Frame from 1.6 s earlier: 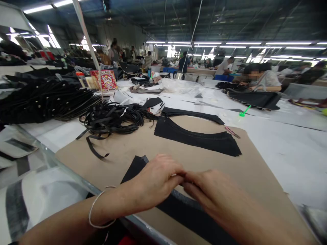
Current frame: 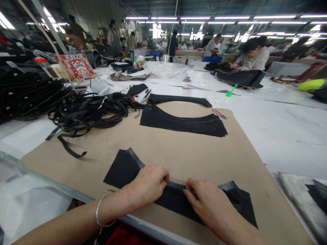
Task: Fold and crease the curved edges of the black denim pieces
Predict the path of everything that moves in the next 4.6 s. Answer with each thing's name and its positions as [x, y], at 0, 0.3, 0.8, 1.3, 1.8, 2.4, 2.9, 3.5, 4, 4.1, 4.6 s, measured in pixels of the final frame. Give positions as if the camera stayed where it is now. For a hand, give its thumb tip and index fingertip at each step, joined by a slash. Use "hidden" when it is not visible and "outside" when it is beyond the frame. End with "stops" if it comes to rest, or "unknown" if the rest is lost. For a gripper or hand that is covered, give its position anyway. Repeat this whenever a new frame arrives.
narrow black tape strip: [177, 190] [178, 190] [179, 190] [179, 191] [179, 191] [177, 190] [191, 192] [186, 192] [179, 191] stops
left hand: [162, 181]/[168, 187] [162, 183]/[167, 187] [161, 180]/[166, 184] [162, 179]/[166, 183] [163, 174]/[167, 180] [136, 142]/[142, 141] [192, 198]/[203, 193] [174, 186]/[177, 192] [167, 184]/[171, 189] stops
right hand: [188, 187]/[190, 198] [193, 188]/[196, 200] [196, 190]/[199, 200] [197, 189]/[200, 201] [200, 190]/[202, 201] [198, 189]/[204, 205] [199, 187]/[195, 196] [199, 192]/[205, 208] [192, 192]/[194, 205] stops

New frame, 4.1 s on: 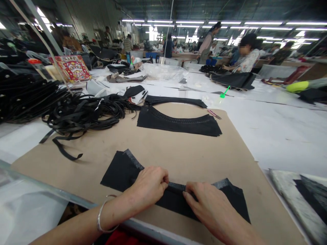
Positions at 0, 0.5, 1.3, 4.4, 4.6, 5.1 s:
left hand: [164, 183]/[168, 188] [163, 183]/[167, 187] [170, 189]/[179, 190] [180, 209]/[187, 196] stops
right hand: [188, 190]/[190, 203] [186, 190]/[189, 202] [186, 192]/[191, 197] [231, 187]/[231, 192] [231, 186]/[231, 191] [229, 185]/[229, 187]

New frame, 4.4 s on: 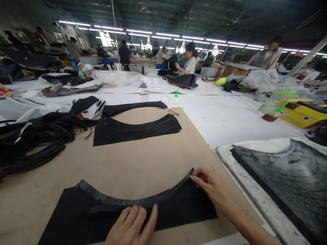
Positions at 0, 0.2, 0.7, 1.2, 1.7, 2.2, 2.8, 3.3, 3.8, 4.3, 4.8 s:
narrow black tape strip: [146, 205] [146, 205] [145, 205] [142, 206] [140, 205] [142, 205] [143, 204] [139, 207] [144, 204] stops
left hand: [151, 228]/[157, 207] [152, 229]/[156, 207] [151, 229]/[157, 206] [138, 226]/[143, 211] [108, 209]/[113, 201] [96, 202]/[100, 204] [91, 207]/[95, 208] [103, 206]/[98, 207] [103, 211]/[105, 215] [102, 210]/[104, 212] [103, 208]/[106, 209]
right hand: [193, 177]/[194, 181] [193, 175]/[194, 180] [191, 175]/[192, 177] [153, 210]/[139, 217] [150, 212]/[130, 213] [149, 211]/[131, 212] [150, 210]/[132, 211] [152, 211]/[132, 212] [153, 212]/[131, 211] [154, 209]/[130, 210] [154, 210]/[131, 210]

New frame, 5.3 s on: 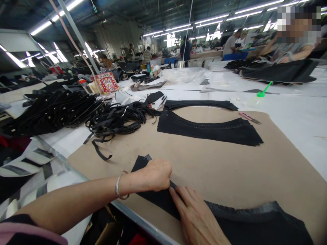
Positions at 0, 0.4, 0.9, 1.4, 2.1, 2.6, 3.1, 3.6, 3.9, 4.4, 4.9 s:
curved black denim piece: [198, 218] [198, 218] [198, 218] [198, 218] [198, 218] [198, 218] [198, 218] [162, 197] [161, 196] [159, 194] [158, 195]
narrow black tape strip: [202, 204] [198, 203] [188, 198] [185, 197] [174, 188] [173, 189] [172, 188] hidden hidden hidden hidden
left hand: [165, 182]/[166, 185] [157, 171]/[156, 169] [154, 169]/[155, 166] [154, 169]/[154, 165] [143, 162]/[150, 162] [140, 170]/[152, 165] [141, 166]/[149, 162] [145, 161]/[152, 162] [147, 161]/[150, 163] [144, 159]/[150, 163] [142, 158]/[149, 161]
right hand: [190, 214]/[171, 189] [184, 207]/[169, 189] [182, 200]/[169, 188] [182, 197]/[168, 187] [165, 187]/[157, 174] [161, 186]/[156, 174] [161, 184]/[155, 174] [156, 170]/[157, 160] [156, 170]/[152, 168] [159, 174]/[150, 170] [159, 175]/[150, 166]

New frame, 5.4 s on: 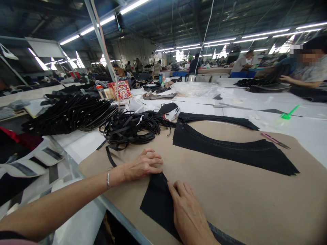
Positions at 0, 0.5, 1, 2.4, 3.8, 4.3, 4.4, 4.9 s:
curved black denim piece: [185, 229] [192, 233] [203, 243] outside outside outside outside outside
left hand: [158, 169]/[162, 174] [158, 181]/[170, 184] [169, 189]/[177, 189] [171, 206]/[190, 211] [190, 230]/[210, 232] [194, 239]/[212, 237] [185, 225]/[203, 227] [186, 228]/[206, 225]
right hand: [179, 198]/[167, 185] [180, 197]/[169, 190] [181, 203]/[177, 201] [202, 224]/[192, 227] outside outside [215, 244]/[203, 238] outside

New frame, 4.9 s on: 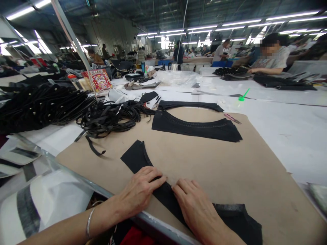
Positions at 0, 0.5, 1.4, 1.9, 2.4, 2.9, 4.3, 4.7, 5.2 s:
curved black denim piece: [171, 201] [177, 205] [183, 210] [186, 214] [183, 210] [183, 209] [182, 207] [180, 205] [178, 203]
left hand: [154, 184]/[169, 180] [159, 195]/[175, 187] [176, 205]/[190, 199] [177, 205]/[194, 203] [185, 215]/[204, 205] [191, 215]/[209, 209] [215, 225]/[234, 219] [216, 223]/[240, 219] [215, 221]/[245, 218]
right hand: [180, 194]/[173, 196] [186, 198]/[180, 203] [195, 205]/[189, 205] [205, 211]/[201, 216] [210, 214]/[205, 216] [223, 218]/[217, 219] [250, 227]/[243, 226] [259, 231]/[245, 223] [274, 233]/[251, 215]

